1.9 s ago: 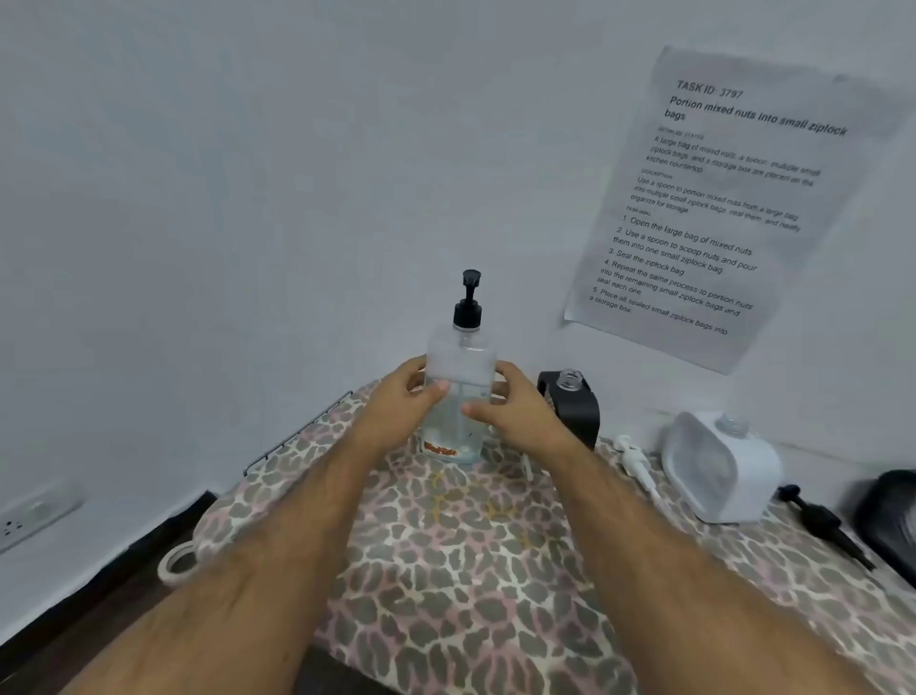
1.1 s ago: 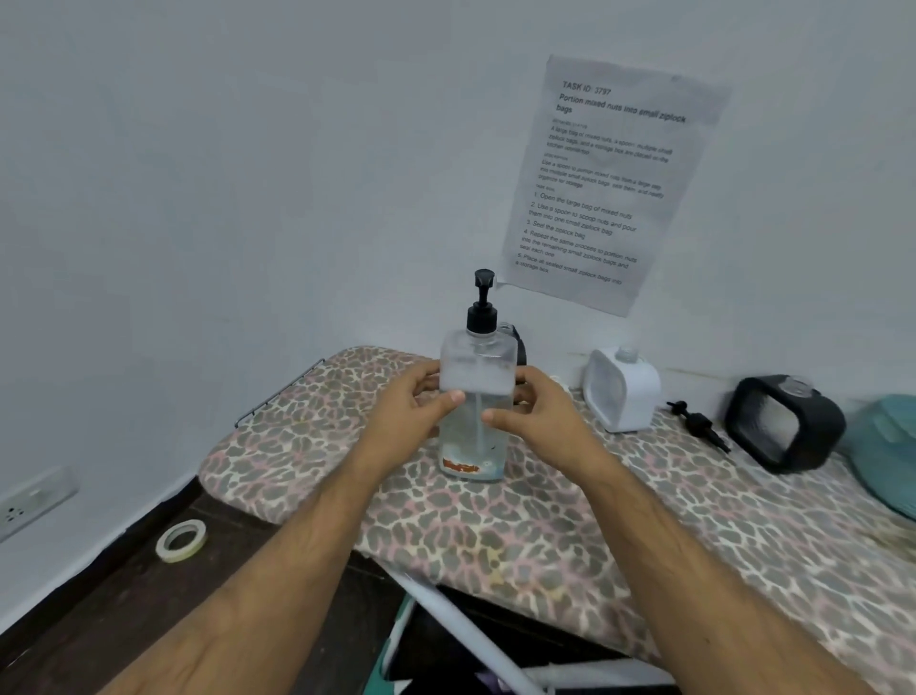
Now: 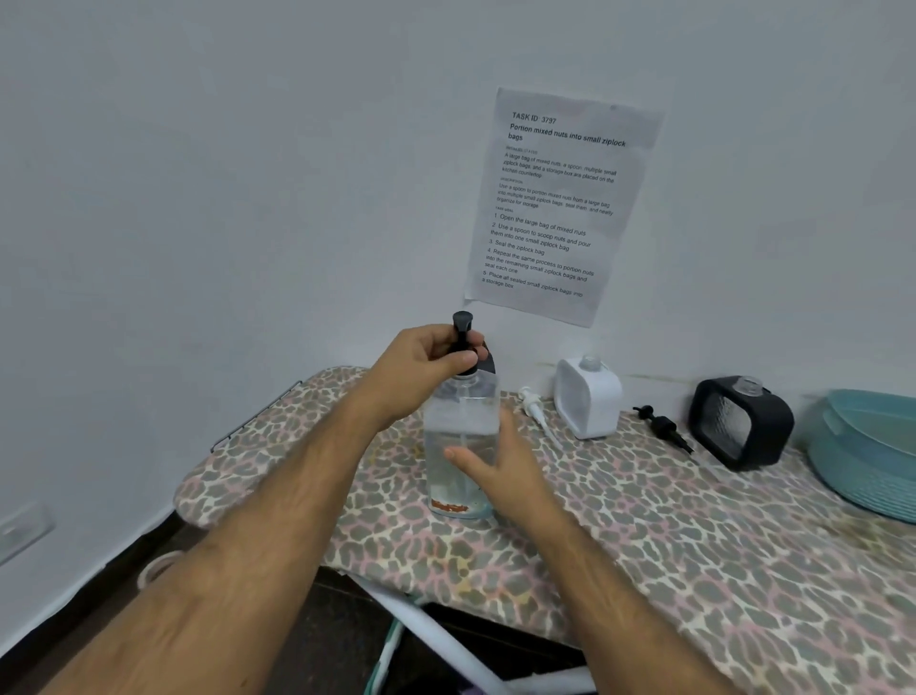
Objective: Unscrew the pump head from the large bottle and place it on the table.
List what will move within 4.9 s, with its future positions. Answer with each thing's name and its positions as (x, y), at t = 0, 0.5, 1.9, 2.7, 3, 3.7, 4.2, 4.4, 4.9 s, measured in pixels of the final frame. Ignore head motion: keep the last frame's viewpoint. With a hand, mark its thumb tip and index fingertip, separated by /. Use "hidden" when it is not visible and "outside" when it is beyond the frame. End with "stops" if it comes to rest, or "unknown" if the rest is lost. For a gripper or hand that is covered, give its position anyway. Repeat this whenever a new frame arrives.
black pump head with long tube: (462, 354) (462, 354) (462, 359) (464, 355) (463, 354) (452, 280) (438, 195) (434, 152) (433, 146)
left hand: (468, 358)/(479, 345) (489, 357)/(474, 344) (460, 363)/(454, 306) (489, 369)/(470, 311) (464, 370)/(444, 308) (461, 296)/(426, 240) (450, 226)/(445, 188) (447, 190)/(441, 149) (446, 187)/(439, 138)

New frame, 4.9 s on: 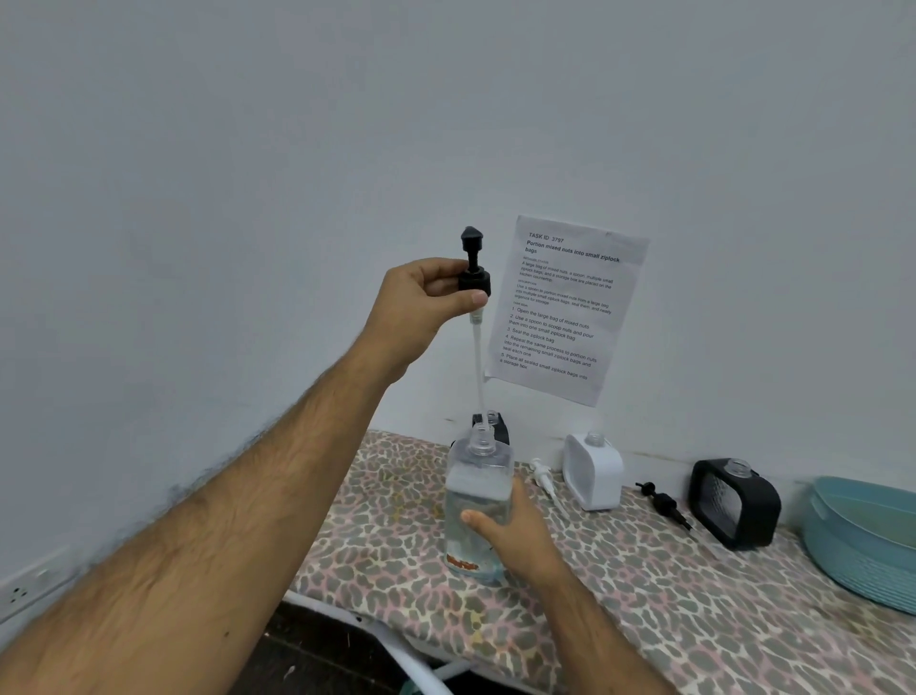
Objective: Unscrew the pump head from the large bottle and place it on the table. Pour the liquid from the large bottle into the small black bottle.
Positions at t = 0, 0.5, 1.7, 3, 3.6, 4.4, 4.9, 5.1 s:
large clear plastic bottle: (478, 507) (478, 507) (479, 503) (477, 502) (555, 508) (584, 506) stops
black pump head with long tube: (474, 284) (418, 276) (381, 435) hidden (390, 492) stops
small black square bottle: (498, 428) (498, 428) (498, 428) (498, 428) (498, 428) (505, 439) (517, 450) (513, 480)
left hand: (478, 304)/(476, 272) (428, 286)/(420, 269) (390, 433)/(388, 438) (431, 455)/(426, 447) (466, 469)/(461, 460) (521, 444)/(490, 430) (521, 454)/(499, 431) (517, 482)/(497, 449)
right hand: (462, 514)/(485, 480) (463, 515)/(486, 480) (463, 514)/(488, 477) (460, 515)/(488, 472) (538, 509)/(562, 481) (563, 513)/(599, 479) (553, 521)/(592, 483) (556, 521)/(592, 481)

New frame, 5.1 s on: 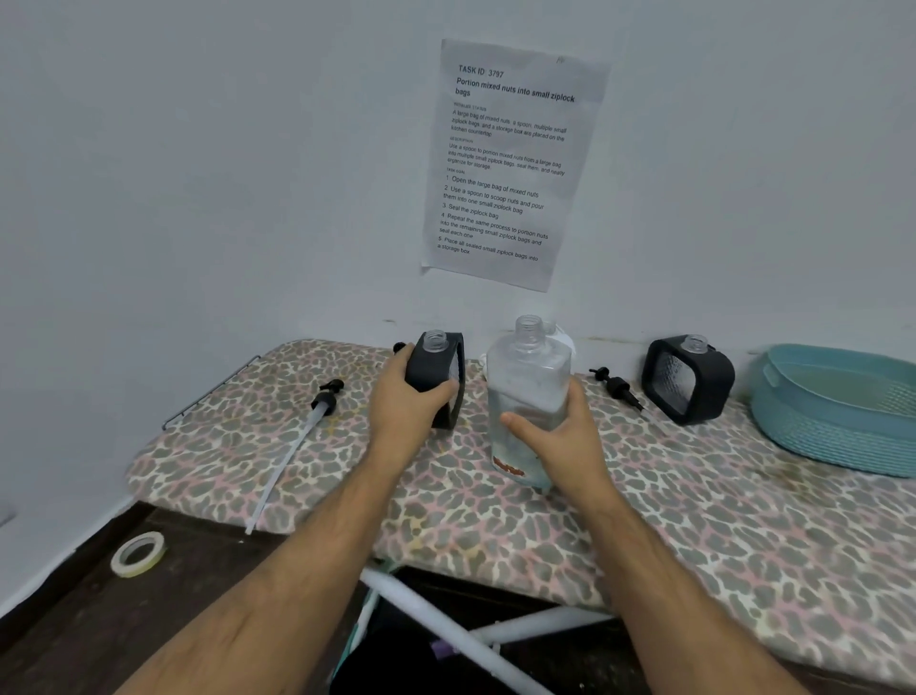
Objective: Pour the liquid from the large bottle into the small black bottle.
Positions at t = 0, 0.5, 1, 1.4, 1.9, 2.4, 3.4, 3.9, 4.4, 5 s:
large clear plastic bottle: (527, 407) (543, 424) (535, 414) (535, 401) (528, 399) (525, 396) (531, 384) stops
small black square bottle: (437, 381) (417, 464) (426, 455) (419, 448) (412, 449) (404, 451) (399, 451) (392, 454) (392, 454) (384, 457)
left hand: (456, 381)/(433, 347) (470, 441)/(422, 391) (458, 455)/(415, 398) (472, 469)/(425, 388) stops
right hand: (499, 419)/(540, 373) (522, 439)/(550, 383) (519, 444)/(541, 383) (531, 441)/(546, 380) (526, 440)/(539, 368) (528, 430)/(532, 364) (537, 410)/(526, 348) stops

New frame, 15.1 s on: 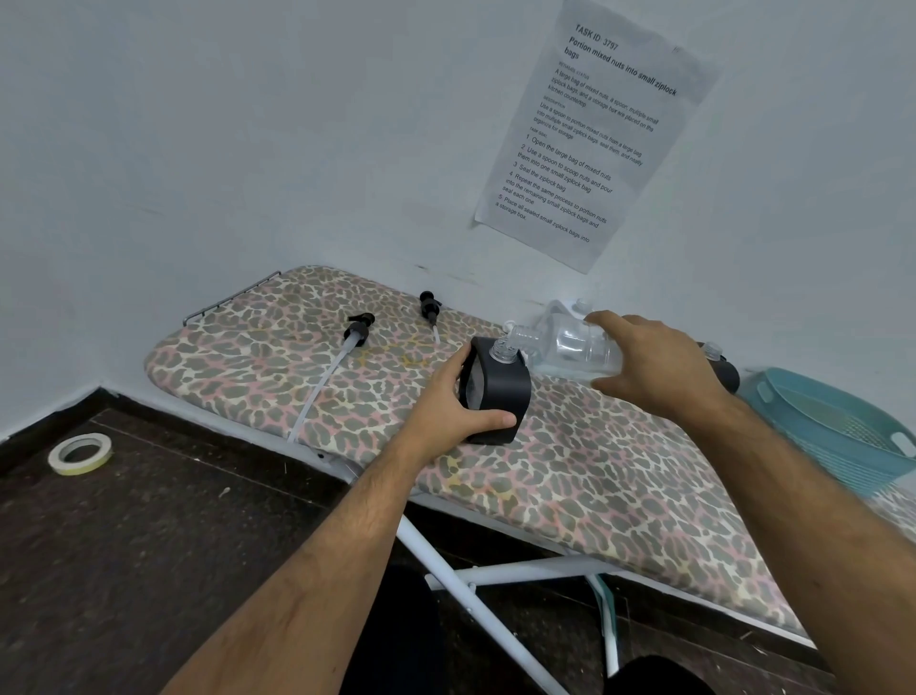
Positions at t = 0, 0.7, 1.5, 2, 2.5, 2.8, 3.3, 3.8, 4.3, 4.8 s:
large clear plastic bottle: (582, 347) (582, 347) (582, 347) (583, 347) (583, 346) (582, 348) (577, 356) (572, 371) (595, 383) (642, 395)
right hand: (590, 376)/(586, 314) (592, 377)/(587, 313) (590, 376)/(587, 313) (591, 377)/(586, 312) (592, 377)/(587, 313) (590, 379)/(587, 315) (582, 390)/(586, 325) (567, 413)/(586, 349) (572, 398)/(607, 354) (611, 387)/(661, 372)

